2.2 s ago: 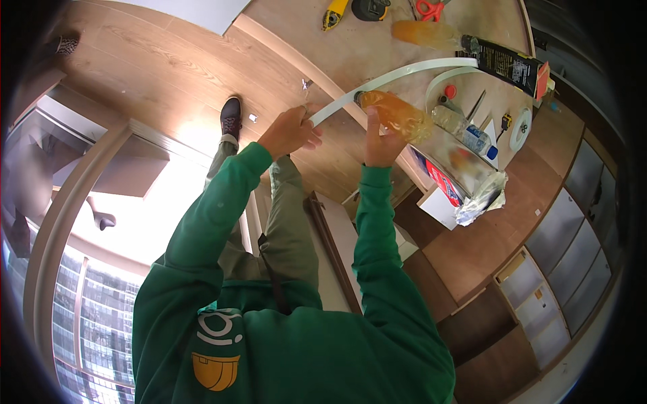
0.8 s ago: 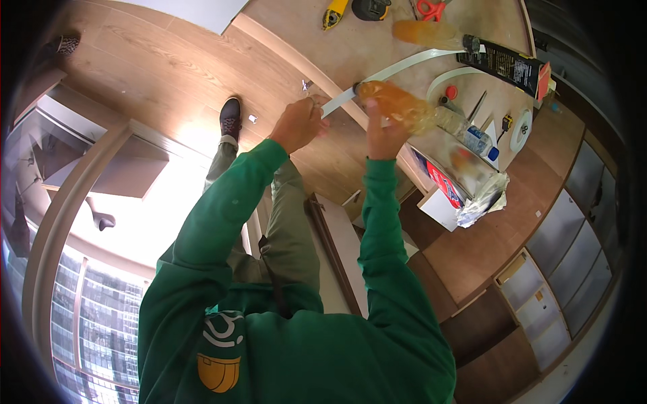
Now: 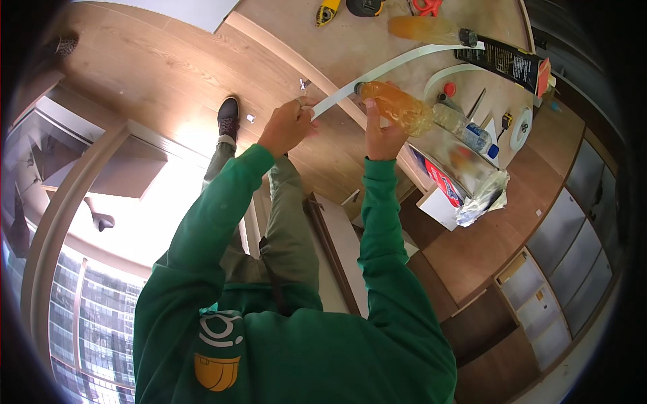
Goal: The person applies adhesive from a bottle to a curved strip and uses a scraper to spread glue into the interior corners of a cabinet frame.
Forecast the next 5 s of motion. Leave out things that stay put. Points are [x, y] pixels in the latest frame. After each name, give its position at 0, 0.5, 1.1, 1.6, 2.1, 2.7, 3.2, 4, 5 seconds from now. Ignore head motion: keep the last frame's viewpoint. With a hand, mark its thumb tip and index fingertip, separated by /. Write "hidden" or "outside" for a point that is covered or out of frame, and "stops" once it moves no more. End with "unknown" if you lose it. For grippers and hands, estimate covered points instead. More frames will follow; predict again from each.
plastic bottle of amber glue: [397, 106] [422, 109] [408, 95] [399, 102] [391, 110] [398, 107] [403, 97] [423, 89] [381, 113]
curved white edging strip: [392, 64] [403, 58] [405, 59] [403, 59] [402, 58] [411, 56] stops
left hand: [310, 111]/[315, 108] [324, 109]/[323, 109] [327, 108]/[325, 107] [323, 107]/[324, 105] [320, 108]/[324, 104] [332, 102]/[336, 101] stops
right hand: [377, 96]/[388, 88] [397, 99]/[419, 91] [379, 92]/[393, 83] [374, 95]/[388, 87] [370, 106]/[385, 96] [373, 101]/[392, 90] [378, 95]/[390, 85] [390, 87]/[410, 77] [362, 109]/[371, 99]

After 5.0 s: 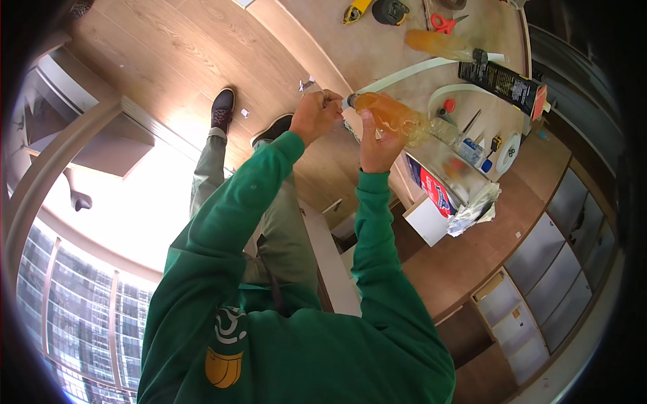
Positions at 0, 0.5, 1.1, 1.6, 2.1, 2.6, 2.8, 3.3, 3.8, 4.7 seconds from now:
plastic bottle of amber glue: [390, 115] [406, 113] [414, 120] [398, 114] [403, 112] [403, 122] [402, 128] [401, 157] [367, 188] [375, 144]
left hand: [338, 102]/[343, 103] [339, 103]/[342, 105] [337, 103]/[341, 105] [341, 101]/[345, 103] [340, 108]/[350, 106] [345, 108]/[353, 111] [348, 109]/[352, 110] [343, 101]/[344, 101] [310, 165]/[320, 142] [378, 164]/[381, 137]
right hand: [372, 109]/[382, 100] [376, 108]/[389, 100] [396, 115]/[412, 106] [375, 110]/[394, 100] [378, 110]/[394, 100] [379, 119]/[392, 109] [377, 126]/[390, 116] [397, 156]/[401, 146] [384, 181]/[362, 179] [386, 221]/[374, 217]

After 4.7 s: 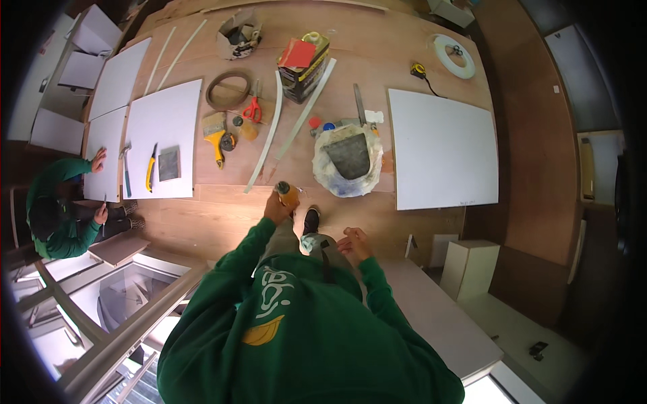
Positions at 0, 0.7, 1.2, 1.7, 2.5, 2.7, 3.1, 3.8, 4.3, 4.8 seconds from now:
plastic bottle of amber glue: [287, 195] [304, 169] [297, 164] [282, 201] [456, 200] [494, 194] [521, 196] [532, 170] [539, 146] [539, 81]
dark gray flat scraper: [350, 158] [354, 155] [371, 164] [468, 219] [505, 271] [493, 269] [529, 231] [560, 192] [569, 170] [569, 101]
left hand: [300, 203]/[291, 188] [312, 177]/[308, 162] [310, 171]/[307, 158] [299, 197]/[289, 182] [457, 213]/[460, 194] [495, 204]/[497, 191] [522, 206]/[522, 196] [535, 180]/[530, 169] [542, 156]/[536, 145] [541, 90]/[537, 80]
right hand: [349, 228]/[345, 232] [351, 176]/[380, 170] [381, 177]/[374, 171] [469, 218]/[466, 207] [501, 276]/[499, 271] [479, 278]/[489, 273] [526, 235]/[522, 233] [555, 193]/[551, 190] [565, 173]/[561, 171] [566, 106]/[564, 105]

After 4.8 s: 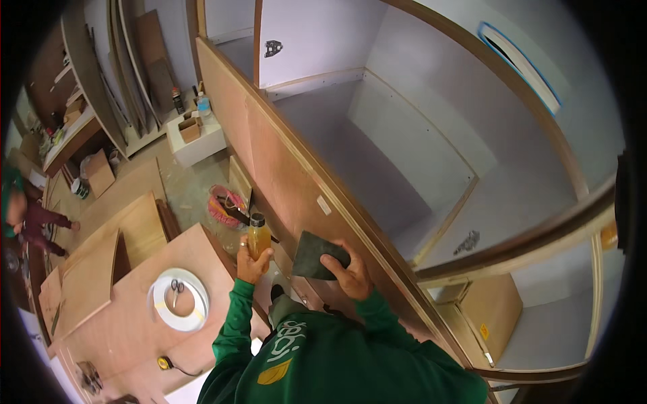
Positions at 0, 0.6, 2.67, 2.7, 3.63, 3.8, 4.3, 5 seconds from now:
plastic bottle of amber glue: [259, 238] [234, 125] [216, 54] [217, 54] [220, 60] [221, 64] [204, 101] [194, 135]
dark gray flat scraper: [318, 258] [293, 149] [249, 82] [249, 82] [252, 86] [253, 87] [292, 59] [282, 94]
left hand: [273, 250]/[258, 237] [230, 140]/[232, 109] [203, 54]/[224, 38] [203, 54]/[224, 38] [204, 61]/[228, 43] [203, 65]/[226, 46] [209, 111]/[205, 93] [200, 143]/[192, 129]
right hand: [326, 257]/[326, 249] [302, 142]/[299, 139] [257, 78]/[254, 73] [258, 78]/[254, 73] [260, 82]/[256, 79] [261, 82]/[256, 79] [293, 61]/[292, 56] [289, 104]/[276, 96]

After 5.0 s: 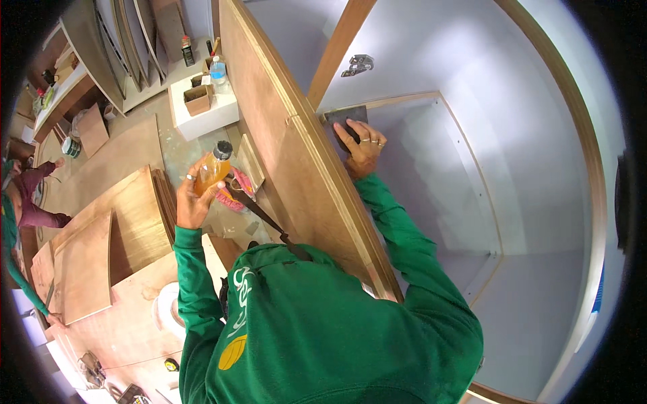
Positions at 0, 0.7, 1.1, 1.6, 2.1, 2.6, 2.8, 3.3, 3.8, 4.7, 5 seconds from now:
plastic bottle of amber glue: [212, 170] [218, 176] [218, 183] [222, 187] [222, 189] [223, 190] [221, 191] [222, 192] [220, 193] [221, 201] [219, 199]
dark gray flat scraper: [346, 123] [357, 115] [348, 115] [347, 114] [362, 112] [359, 112] [355, 116] [345, 116] [370, 113] stops
left hand: [222, 185]/[209, 157] [228, 190]/[218, 163] [227, 197]/[215, 170] [232, 202]/[220, 175] [231, 204]/[220, 178] [233, 204]/[220, 177] [232, 205]/[220, 178] [232, 206]/[220, 179] [231, 208]/[219, 182] [231, 215]/[219, 189] [230, 214]/[216, 187]
right hand: [351, 140]/[338, 127] [373, 126]/[353, 117] [368, 126]/[347, 117] [365, 124]/[344, 117] [379, 122]/[360, 113] [375, 124]/[356, 115] [374, 126]/[354, 118] [365, 126]/[344, 119] [384, 125]/[366, 114] [389, 118]/[370, 109] [389, 121]/[370, 113]

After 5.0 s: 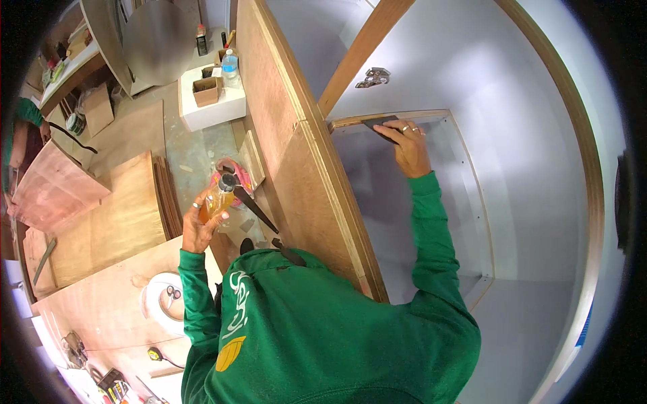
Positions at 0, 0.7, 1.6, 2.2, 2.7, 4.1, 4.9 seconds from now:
plastic bottle of amber glue: [217, 200] [216, 201] [222, 198] [222, 196] [220, 197] [226, 197] [233, 195]
dark gray flat scraper: [382, 126] [404, 133] [401, 124] [413, 127] [417, 125] [424, 117] [433, 125]
left hand: [228, 216]/[215, 187] [227, 216]/[216, 188] [232, 216]/[221, 187] [232, 213]/[221, 184] [230, 213]/[220, 184] [233, 213]/[224, 184] [242, 213]/[233, 185]
right hand: [398, 137]/[380, 128] [413, 146]/[400, 133] [413, 136]/[398, 126] [422, 142]/[410, 129] [431, 136]/[416, 125] [434, 130]/[423, 119] [441, 131]/[430, 120]

